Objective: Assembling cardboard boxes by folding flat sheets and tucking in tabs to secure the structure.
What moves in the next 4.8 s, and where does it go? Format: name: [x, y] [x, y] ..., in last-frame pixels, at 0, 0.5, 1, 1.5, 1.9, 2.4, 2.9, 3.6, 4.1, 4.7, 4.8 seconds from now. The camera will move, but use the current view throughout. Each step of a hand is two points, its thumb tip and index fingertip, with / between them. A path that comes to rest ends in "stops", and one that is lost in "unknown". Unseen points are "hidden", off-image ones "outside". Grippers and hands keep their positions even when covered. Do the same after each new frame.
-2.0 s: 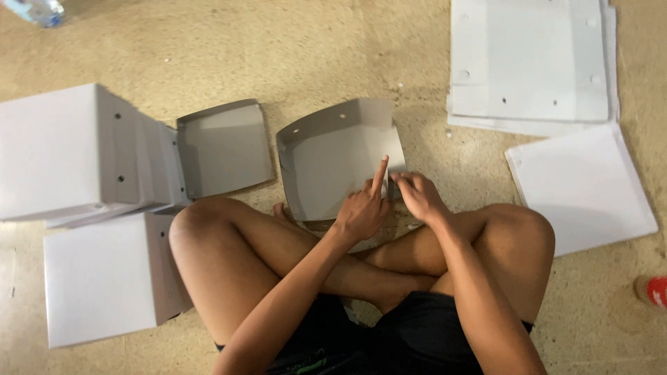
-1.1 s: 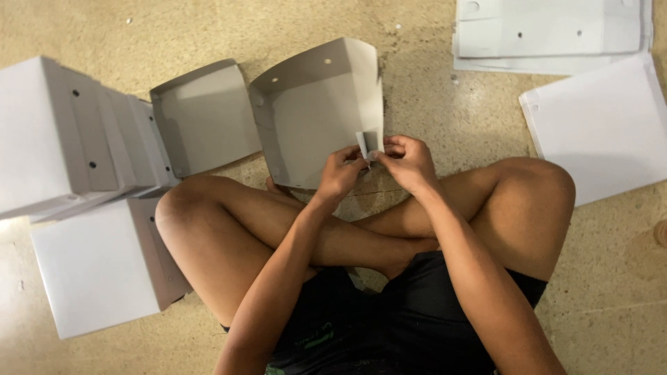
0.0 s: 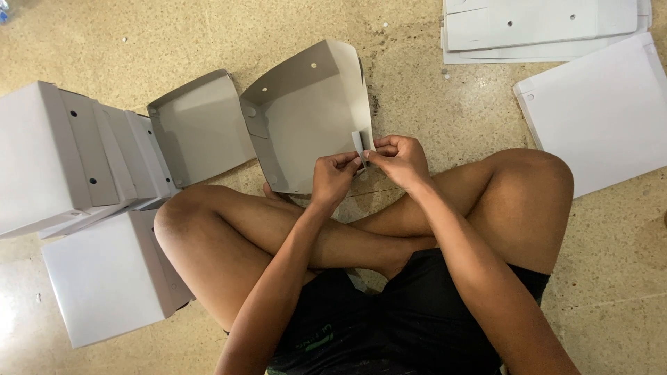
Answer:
deep cardboard box base with holes: [308, 121] [305, 131] [344, 144] [334, 155] [333, 158] [335, 154] [337, 153] [332, 148] [329, 147] [339, 142] [344, 137]
left hand: [357, 161]/[360, 155] [366, 151]/[364, 143] [387, 171]/[390, 169] [371, 102]/[372, 102] [375, 121]/[374, 114] [376, 120]/[377, 109] [382, 126]/[379, 110] [379, 110]/[379, 104] [376, 113]/[378, 104] [303, 111]/[291, 84] [312, 106]/[300, 76]
right hand: [366, 156]/[371, 147] [367, 150]/[366, 135] [395, 122]/[399, 103] [393, 124]/[387, 120] [395, 115]/[390, 116] [388, 112]/[389, 113] [385, 113]/[387, 116] [375, 126]/[379, 109] [382, 127]/[381, 106] [389, 114]/[387, 91] [377, 105]/[393, 81]

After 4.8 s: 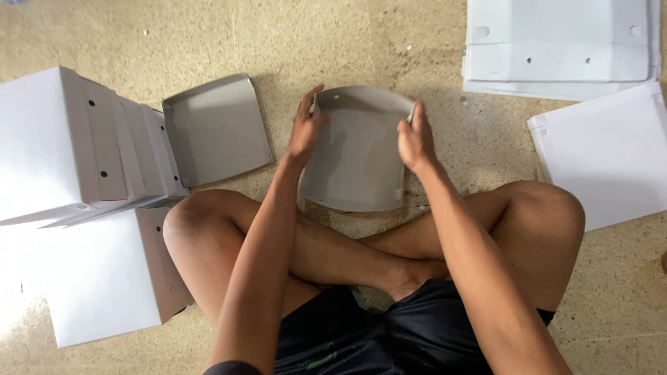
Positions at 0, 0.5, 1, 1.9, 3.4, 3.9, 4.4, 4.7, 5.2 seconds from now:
deep cardboard box base with holes: [357, 149] [360, 159] [359, 145] [358, 117] [354, 149] [359, 130] [366, 125] [366, 133] [370, 143]
shallow white cardboard lid: [218, 130] [218, 130] [218, 130] [218, 130] [320, 51] [351, 51] [354, 76] [360, 88] [373, 112]
left hand: [332, 115]/[322, 84] [317, 109]/[328, 104] [342, 222]/[307, 163] [335, 184]/[309, 148] [283, 127]/[244, 92] [345, 188]/[292, 134] [343, 166]/[307, 134] [341, 162]/[303, 131] [339, 166]/[293, 120]
right hand: [395, 121]/[411, 99] [393, 111]/[395, 109] [413, 216]/[425, 148] [398, 177]/[424, 127] [385, 95]/[399, 58] [402, 43]/[402, 28] [408, 92]/[418, 75] [420, 110]/[422, 94] [401, 175]/[396, 148]

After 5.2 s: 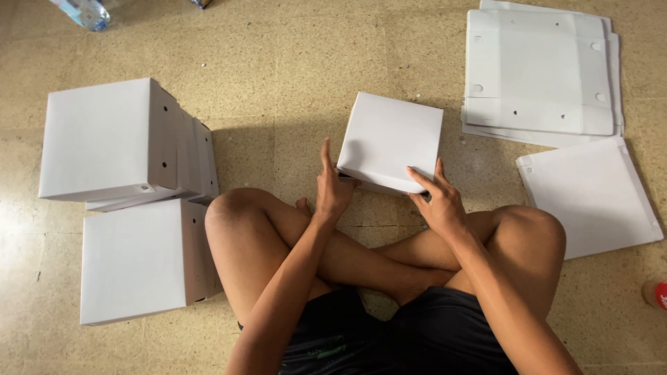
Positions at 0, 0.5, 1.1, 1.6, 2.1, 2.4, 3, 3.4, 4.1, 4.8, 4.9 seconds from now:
deep cardboard box base with holes: [386, 167] [387, 160] [386, 159] [383, 158] [384, 160] [384, 160] [385, 136] [229, 171] [148, 297] [167, 289] [167, 289]
shallow white cardboard lid: [391, 141] [390, 132] [388, 133] [386, 133] [386, 138] [391, 132] [381, 115] [208, 163] [141, 285] [108, 292] [108, 292]
left hand: [359, 184]/[326, 142] [347, 173]/[342, 143] [346, 178]/[343, 150] [350, 178]/[339, 149] [365, 173]/[338, 155] [380, 109]/[367, 76] [347, 122]/[333, 116] [203, 248]/[150, 223] [212, 306]/[140, 352] [257, 314]/[209, 306] [305, 279]/[279, 245]
right hand: [411, 194]/[408, 169] [421, 182]/[415, 156] [417, 178]/[420, 159] [423, 181]/[421, 162] [422, 169]/[430, 165] [399, 121]/[423, 88] [402, 120]/[423, 103] [277, 151]/[268, 116] [148, 255]/[152, 238] [268, 200]/[256, 178] [355, 176]/[348, 159]

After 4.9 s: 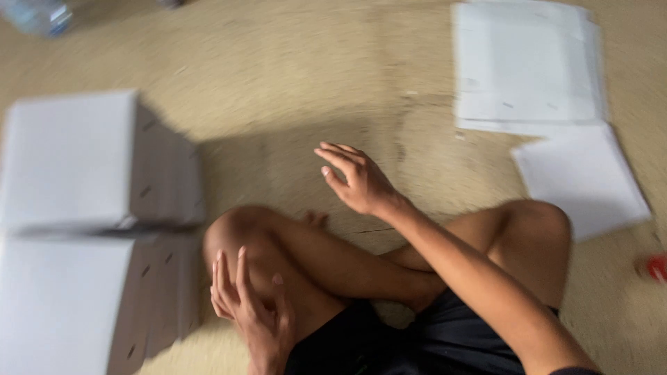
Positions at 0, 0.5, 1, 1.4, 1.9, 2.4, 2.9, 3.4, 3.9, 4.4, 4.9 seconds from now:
flat cardboard lid blank with grey inside: [582, 181] [582, 181] [590, 179] [658, 137] [634, 162] outside [488, 112] [382, 157] [380, 168] [376, 173] [377, 174]
flat white cardboard lid blank: hidden hidden hidden [606, 194] [488, 179] [549, 190] [560, 186] stops
left hand: [278, 283]/[246, 252] [415, 234]/[418, 207] [419, 220]/[416, 204] [417, 228]/[417, 203] [411, 236]/[410, 208] [477, 207]/[490, 179] [402, 127]/[376, 113] [331, 138]/[331, 106] [328, 139]/[336, 130] [329, 137]/[350, 133] [335, 147]/[335, 148]
right hand: [325, 168]/[316, 149] [522, 174]/[560, 163] [533, 174]/[547, 171] outside/[664, 151] outside outside [542, 131]/[543, 130] [426, 132]/[421, 128] [414, 136]/[401, 120] [417, 133]/[405, 128] [416, 142]/[404, 130]

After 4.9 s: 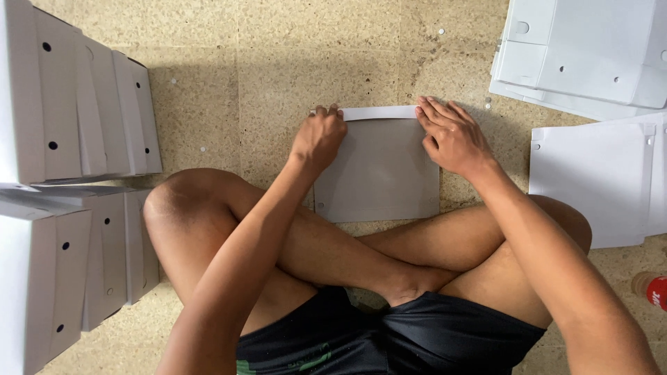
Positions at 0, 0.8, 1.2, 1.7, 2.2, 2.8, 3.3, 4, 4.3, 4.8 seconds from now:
flat cardboard lid blank with grey inside: [377, 165] [378, 148] [385, 142] [383, 159] [342, 183] [324, 174] [328, 179] [327, 180] [327, 179] [335, 185]
left hand: [330, 124]/[330, 124] [355, 102]/[357, 71] [371, 92]/[388, 81] [472, 105]/[466, 106] [411, 158]/[405, 144] [395, 157]/[397, 154] [399, 159]/[402, 157] [392, 156]/[395, 153] stops
right hand: [431, 129]/[418, 112] [425, 122]/[430, 116] [403, 89]/[398, 70] [450, 161]/[459, 139] [413, 173]/[419, 158] [403, 158]/[400, 158] [406, 155]/[402, 158] [404, 157]/[402, 155] [400, 156]/[400, 153] [403, 166]/[406, 156]

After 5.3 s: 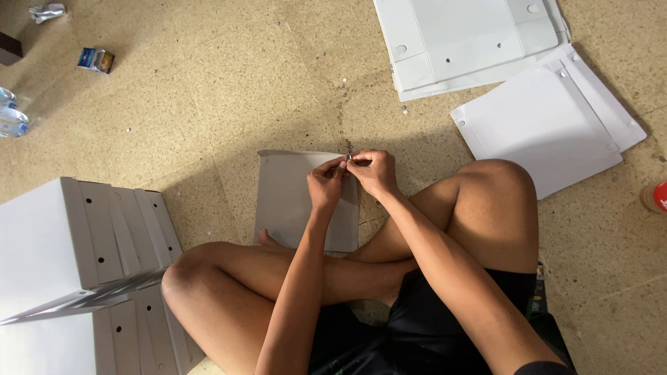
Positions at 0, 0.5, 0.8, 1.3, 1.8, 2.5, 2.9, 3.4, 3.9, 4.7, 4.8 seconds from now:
flat cardboard lid blank with grey inside: [307, 200] [311, 198] [308, 202] [304, 202] [310, 200] [323, 197] [327, 194] [332, 191] [328, 179] [304, 165] [304, 166]
left hand: [344, 163]/[344, 159] [340, 161]/[340, 157] [342, 163]/[342, 161] [344, 167]/[347, 163] [346, 163]/[348, 160] [347, 181]/[347, 157] [348, 182]/[357, 152] [359, 178]/[354, 151] [365, 187]/[343, 151] [361, 182]/[358, 184] [365, 180]/[358, 188]
right hand: [348, 164]/[351, 160] [345, 162]/[344, 154] [345, 168]/[348, 160] [353, 167]/[348, 164] [350, 165]/[347, 153] [365, 157]/[364, 152] [368, 150]/[364, 143] [361, 145]/[358, 138] [381, 165]/[391, 159] [366, 174]/[366, 168] [366, 175]/[366, 169]

